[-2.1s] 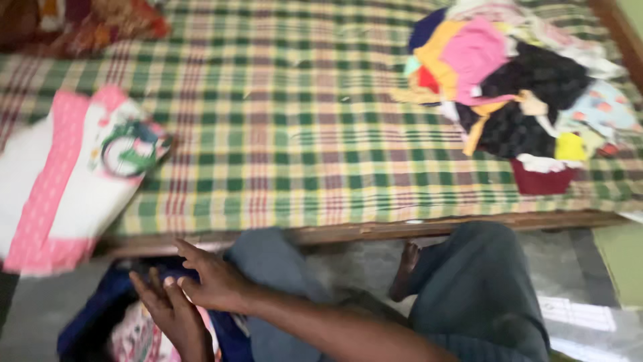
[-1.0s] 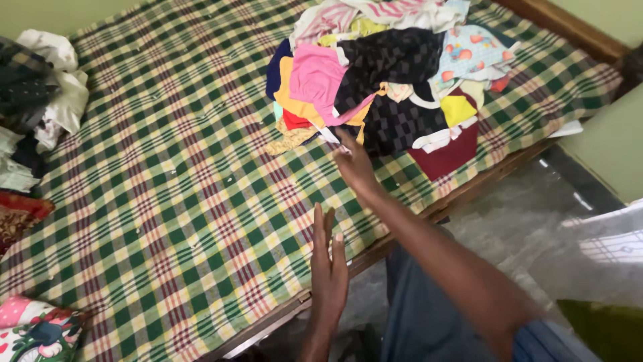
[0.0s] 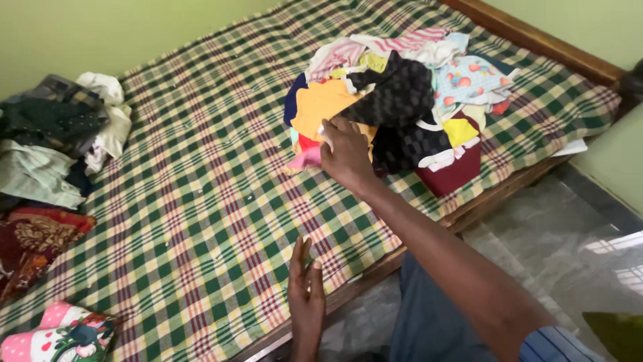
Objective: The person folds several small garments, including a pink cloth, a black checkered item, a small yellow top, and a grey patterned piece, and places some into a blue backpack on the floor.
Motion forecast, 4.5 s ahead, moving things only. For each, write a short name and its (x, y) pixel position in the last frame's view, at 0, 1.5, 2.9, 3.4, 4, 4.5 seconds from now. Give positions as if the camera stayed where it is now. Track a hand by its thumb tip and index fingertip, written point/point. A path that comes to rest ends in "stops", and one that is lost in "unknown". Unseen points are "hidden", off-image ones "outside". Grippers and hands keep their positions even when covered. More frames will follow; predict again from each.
small pink shorts: (307, 155) (317, 178) (245, 224) (285, 259) (276, 252) (263, 243)
black checkered baby pants: (394, 93) (266, 264) (183, 243) stops
left hand: (316, 261)/(298, 237) (201, 296)/(208, 283) (196, 267)/(194, 251) (272, 316)/(267, 298) (252, 303)/(252, 296) (231, 266)/(217, 255)
right hand: (327, 144)/(325, 120) (332, 199)/(333, 196) (274, 221)/(270, 217) (325, 286)/(327, 255) (318, 270)/(310, 260) (263, 222)/(266, 217)

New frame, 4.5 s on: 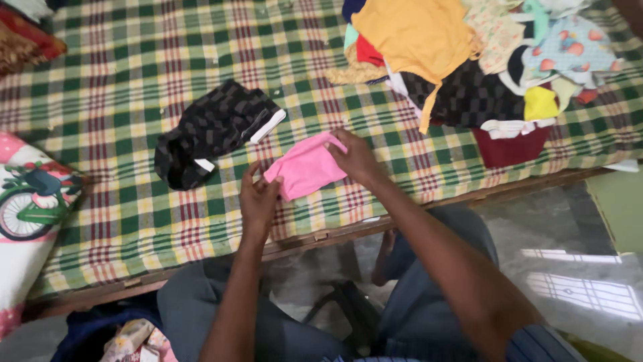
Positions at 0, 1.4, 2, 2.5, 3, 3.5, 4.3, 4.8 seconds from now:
small pink shorts: (307, 166) (317, 166) (314, 190) (312, 194) (325, 195) (278, 211) outside outside
left hand: (276, 179)/(262, 161) (286, 185)/(285, 175) (279, 194)/(258, 173) (309, 206)/(280, 180) (297, 213)/(278, 200) (270, 223)/(250, 201) outside outside
right hand: (328, 146)/(329, 140) (336, 182)/(333, 160) (341, 177)/(349, 148) (328, 199)/(332, 166) (314, 238)/(300, 194) (281, 219)/(273, 199) (117, 320)/(110, 305) outside

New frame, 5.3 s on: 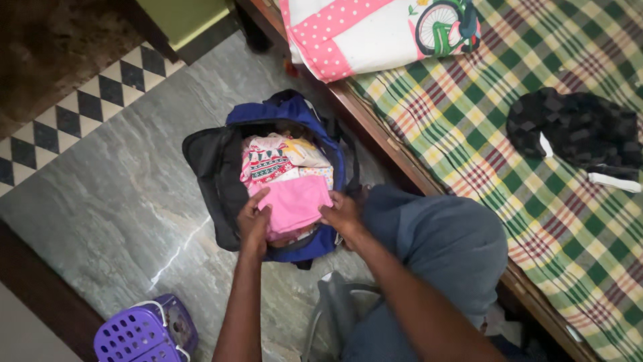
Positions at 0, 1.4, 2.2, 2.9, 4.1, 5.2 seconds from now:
small pink shorts: (295, 204) (312, 219) stops
black checkered baby pants: (577, 131) (577, 131) (557, 267) outside outside outside
left hand: (272, 207)/(267, 191) (522, 180)/(538, 161) (506, 268)/(516, 270) outside outside outside
right hand: (319, 206)/(320, 195) (572, 217)/(590, 200) (608, 262)/(588, 251) outside outside outside

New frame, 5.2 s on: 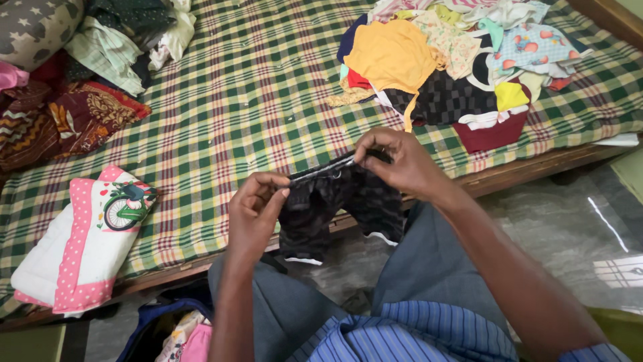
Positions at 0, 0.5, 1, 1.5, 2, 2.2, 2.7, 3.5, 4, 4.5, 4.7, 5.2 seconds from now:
black checkered baby pants: (337, 199) (333, 203) (324, 203) (315, 213) (322, 217) (325, 220) (331, 223) (318, 224) (317, 239) (316, 236) (313, 233) (328, 225)
left hand: (285, 190)/(285, 181) (279, 193)/(286, 187) (286, 194)/(289, 173) (297, 201)/(285, 181) (305, 215)/(296, 183) (307, 220)/(304, 183) (304, 226)/(306, 216) (295, 238)/(286, 199) (284, 227)/(276, 215) (282, 223)/(284, 214) (276, 218)/(279, 201) (295, 211)/(287, 201)
right hand: (361, 164)/(357, 158) (359, 167)/(346, 161) (358, 181)/(347, 182) (332, 204)/(331, 200) (339, 210)/(333, 192) (330, 210)/(328, 193) (345, 189)/(336, 188) (345, 203)/(333, 202) (348, 214)/(345, 202) (349, 226)/(332, 224) (345, 232)/(345, 220) (338, 210)/(330, 187)

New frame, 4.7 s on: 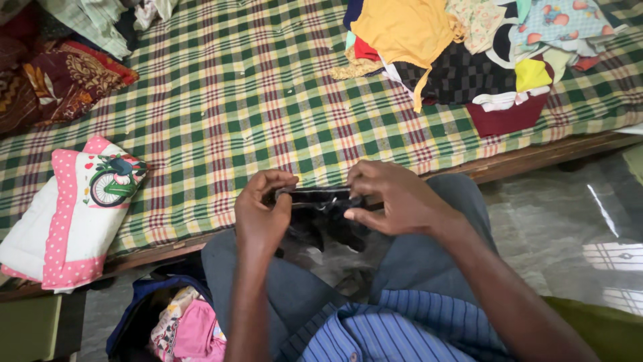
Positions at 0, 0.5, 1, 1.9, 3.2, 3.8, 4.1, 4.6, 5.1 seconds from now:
black checkered baby pants: (325, 213) (340, 206) (359, 154) (286, 119) (298, 126) (298, 128) (297, 127) stops
left hand: (284, 195)/(288, 178) (305, 189)/(297, 178) (312, 169)/(308, 166) (259, 149)/(256, 154) (293, 141)/(281, 123) (312, 149)/(294, 125) (311, 162)/(306, 145) (308, 157)/(307, 154) (308, 149)/(306, 141)
right hand: (357, 213)/(358, 200) (351, 190)/(343, 165) (406, 103)/(394, 85) (362, 119)/(370, 91) (328, 142)/(325, 123) (363, 123)/(371, 101) (380, 119)/(389, 114) (384, 111)/(391, 96) (338, 129)/(341, 105)

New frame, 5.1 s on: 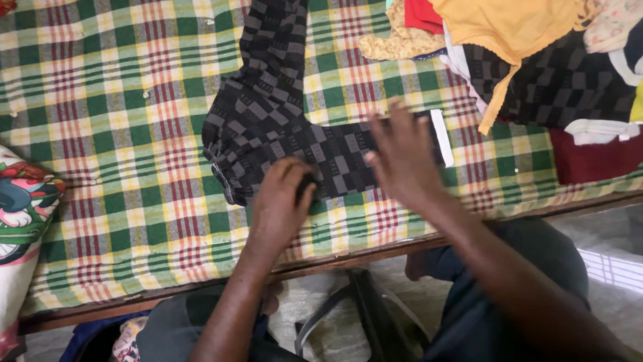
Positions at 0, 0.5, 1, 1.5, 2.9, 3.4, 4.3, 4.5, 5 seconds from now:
black checkered baby pants: (296, 141) (301, 138) (302, 142) (290, 144) (289, 146) (324, 136) (331, 145) (331, 147) (337, 148)
left hand: (318, 194)/(315, 179) (307, 186)/(270, 154) (210, 148)/(195, 131) (226, 152)/(220, 142) (213, 152)/(202, 135) (238, 172)/(239, 163) (231, 179)/(224, 176) (238, 190)/(231, 184) (242, 204)/(237, 198)
right hand: (366, 155)/(375, 112) (354, 173)/(358, 133) (366, 169)/(370, 129) (276, 28)/(239, 10) (329, 22)/(328, 8) (433, 125)/(437, 107) (452, 122)/(441, 114) (454, 139)/(440, 130) (462, 138)/(445, 128)

